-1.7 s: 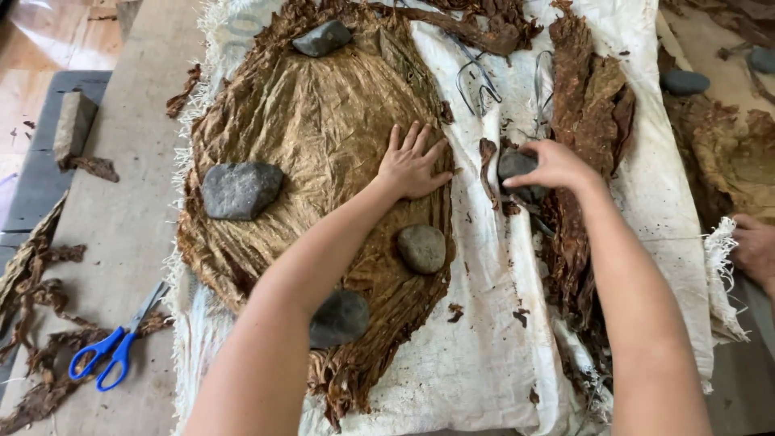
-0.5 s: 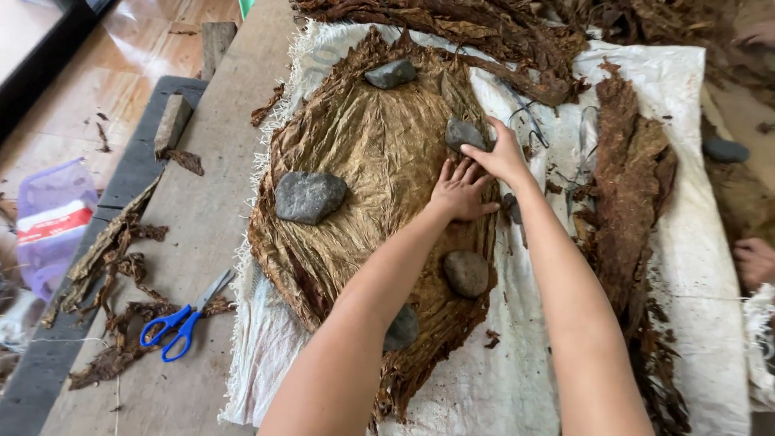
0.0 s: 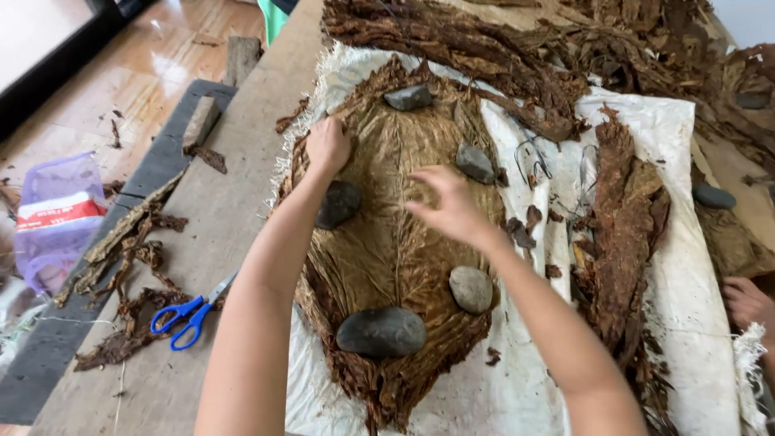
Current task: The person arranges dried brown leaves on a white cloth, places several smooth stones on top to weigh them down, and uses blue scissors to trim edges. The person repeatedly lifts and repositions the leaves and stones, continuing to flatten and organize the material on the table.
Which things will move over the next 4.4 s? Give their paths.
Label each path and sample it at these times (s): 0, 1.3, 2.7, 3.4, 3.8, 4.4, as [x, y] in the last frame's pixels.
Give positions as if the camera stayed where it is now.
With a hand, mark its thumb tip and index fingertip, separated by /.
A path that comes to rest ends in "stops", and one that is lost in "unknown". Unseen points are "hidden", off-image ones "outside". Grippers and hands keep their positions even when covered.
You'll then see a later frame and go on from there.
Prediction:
large angular grey stone: [339, 203] [333, 151] [321, 149] stops
broad dried brown leaf with a small hole: hidden hidden [343, 161] [368, 184] [368, 158] [373, 137]
crumpled dried golden-brown leaf: hidden hidden hidden hidden [440, 200] [570, 212]
left hand: [351, 132]/[340, 131] [292, 107]/[286, 102] [370, 191]/[354, 174] [379, 226]/[381, 197] [339, 191]/[339, 177] [299, 169]/[301, 155]
right hand: [405, 207]/[409, 178] [322, 168]/[364, 140] [377, 192]/[374, 196] [405, 199]/[406, 195] [464, 180]/[476, 183] [601, 221]/[603, 195]

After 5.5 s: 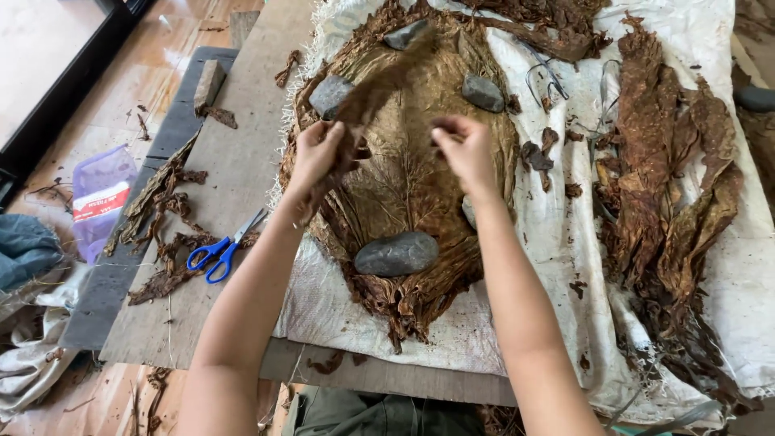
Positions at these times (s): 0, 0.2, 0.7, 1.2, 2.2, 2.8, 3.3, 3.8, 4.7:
long dark oval stone: [396, 254] [396, 254] [396, 254] [396, 254] [396, 254] [396, 254] [396, 254] [398, 251] [440, 212]
broad dried brown leaf with a small hole: [369, 97] [357, 111] [404, 112] [403, 135] [419, 111] [396, 100] [424, 110] [448, 132] [466, 173]
left hand: [350, 129]/[350, 132] [357, 130]/[355, 131] [384, 139]/[375, 141] [376, 148]/[369, 146] [378, 157]/[370, 130] [382, 154]/[347, 124] [389, 172]/[367, 115] [394, 163]/[389, 132] [402, 234]/[406, 216]
right hand: [431, 135]/[431, 123] [440, 128]/[441, 122] [414, 127]/[430, 98] [419, 126]/[422, 125] [475, 126]/[469, 122] [421, 137]/[458, 94] [424, 208]/[435, 162] [405, 273]/[417, 234] [450, 226]/[450, 200]

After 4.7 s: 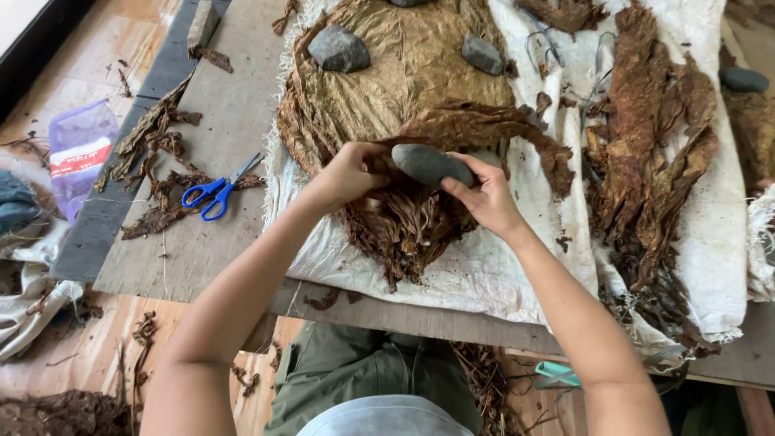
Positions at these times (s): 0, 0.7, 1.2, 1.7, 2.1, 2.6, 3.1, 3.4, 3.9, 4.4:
long dark oval stone: [432, 166] [408, 191] [382, 191] [387, 191] [393, 191] stops
broad dried brown leaf with a small hole: [460, 126] [458, 130] [464, 124] [458, 128] [441, 126] [420, 71] [409, 98] [409, 89] [422, 60] [404, 86]
left hand: [394, 187]/[398, 169] [355, 205]/[393, 145] [377, 166]/[395, 151] [374, 167]/[394, 152] [373, 166]/[389, 152] [370, 164]/[388, 148] [364, 165]/[382, 147] [367, 125]/[370, 102] [411, 35]/[409, 46] [338, 27]/[330, 36]
right hand: [441, 181]/[442, 156] [416, 209]/[419, 178] [366, 214]/[369, 179] [371, 197]/[377, 171] [447, 155]/[462, 125] [443, 78]/[472, 57] [415, 89]/[426, 82] [435, 65]/[460, 61] [453, 57]/[466, 44] [490, 57]/[490, 50]

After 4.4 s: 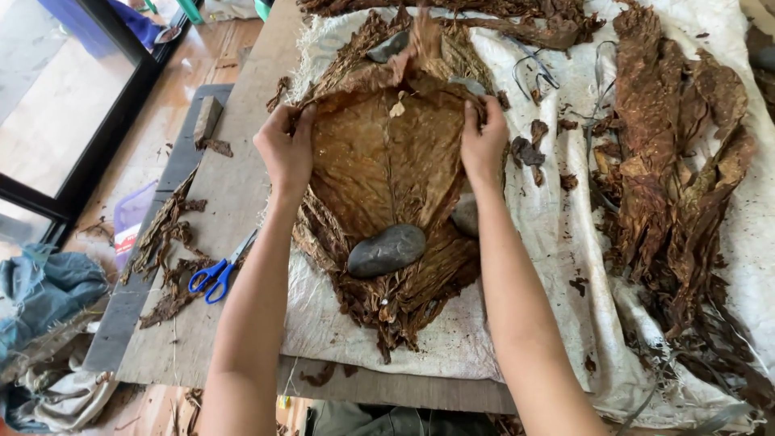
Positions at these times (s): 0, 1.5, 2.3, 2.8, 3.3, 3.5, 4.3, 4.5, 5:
large angular grey stone: [319, 118] [319, 118] [320, 111] [321, 146] [326, 155] stops
round pale stone: [466, 214] [466, 214] [466, 214] [466, 214] [466, 214] [466, 214] [493, 259] [504, 277] [424, 182]
broad dried brown leaf with a small hole: [387, 145] [400, 156] [373, 156] [406, 166] [381, 179] [380, 180] [389, 163] [392, 165] [402, 156]
left hand: [313, 107]/[308, 116] [324, 136]/[321, 144] [338, 149]/[351, 133] [358, 141]/[360, 125] [295, 159]/[300, 116] [296, 142]/[306, 119] [484, 235]/[503, 226] [470, 294]/[524, 258] [423, 209]/[432, 164]
right hand: [471, 101]/[471, 94] [479, 126]/[479, 144] [323, 138]/[338, 104] [343, 184]/[320, 123] [339, 188]/[329, 134] [353, 145]/[359, 95] [479, 141]/[486, 135] [490, 142]/[501, 140] [470, 197]/[473, 191]

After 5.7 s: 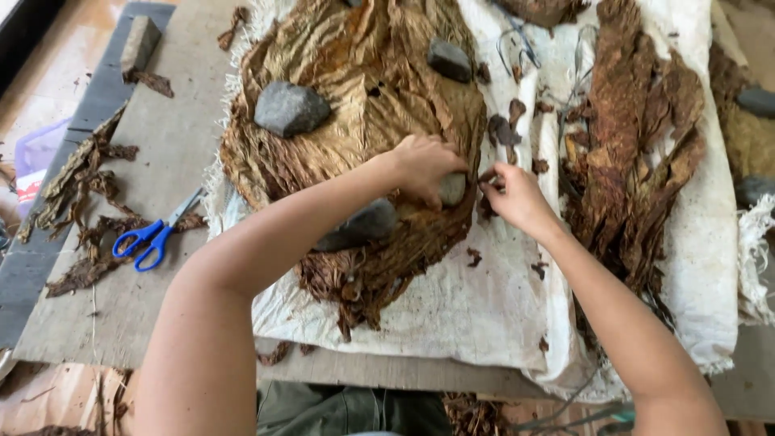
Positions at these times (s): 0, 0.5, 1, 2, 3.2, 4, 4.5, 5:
round pale stone: [451, 187] [435, 187] stops
small blocky grey stone: [449, 59] [449, 59] [449, 59] [449, 59] hidden [458, 64] [450, 63] [434, 80]
small dark wedge-shaped stone: outside outside outside outside [389, 22] [370, 8] stops
broad dried brown leaf with a small hole: [369, 127] [365, 131] [370, 135] [368, 156] [370, 131] [378, 135] [372, 130] [358, 156]
left hand: [438, 213]/[460, 173] [370, 24]/[347, 26] [339, 19]/[329, 29] [378, 2]/outside [387, 38]/[389, 12] [452, 83]/[449, 72] [454, 81]/[449, 38] [396, 62]/[365, 33]
right hand: [477, 186]/[475, 180] [405, 73]/[423, 66] [448, 69]/[453, 87] [380, 67]/[391, 36] [397, 4]/outside [448, 92]/[453, 85] [467, 95]/[477, 87] [597, 133]/[610, 133]

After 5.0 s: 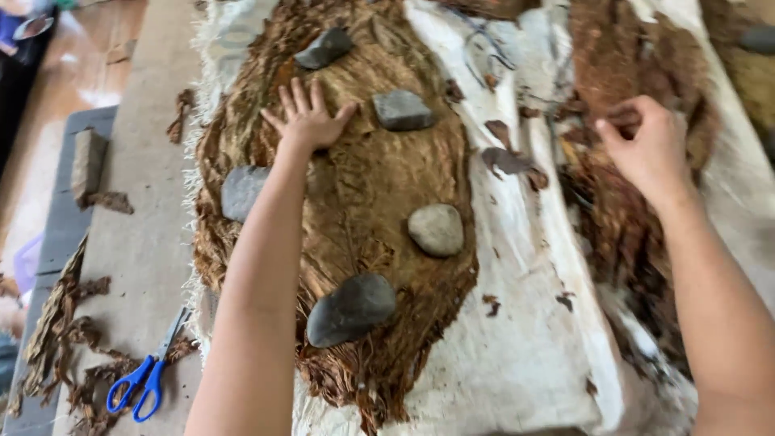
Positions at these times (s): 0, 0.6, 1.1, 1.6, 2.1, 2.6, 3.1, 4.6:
long dark oval stone: [351, 309] [351, 309] [351, 309] [351, 309] [351, 309] [351, 309] [351, 309] [398, 262]
crumpled dried golden-brown leaf: [684, 109] [694, 141] [322, 71] [340, 125] [363, 149] [348, 149] [346, 155] [363, 170]
left hand: [357, 102]/[316, 76] [337, 177]/[344, 149] [253, 166]/[290, 101] [298, 150]/[308, 128] [327, 202]/[330, 167] [313, 190]/[302, 167] [333, 229]/[348, 224] [343, 236]/[299, 189]
right hand: [593, 126]/[607, 123] [710, 127]/[723, 111] [335, 66]/[328, 24] [403, 166]/[389, 143] [379, 183]/[426, 133] [378, 186]/[375, 173] [390, 168]/[387, 149] [381, 278]/[374, 242]

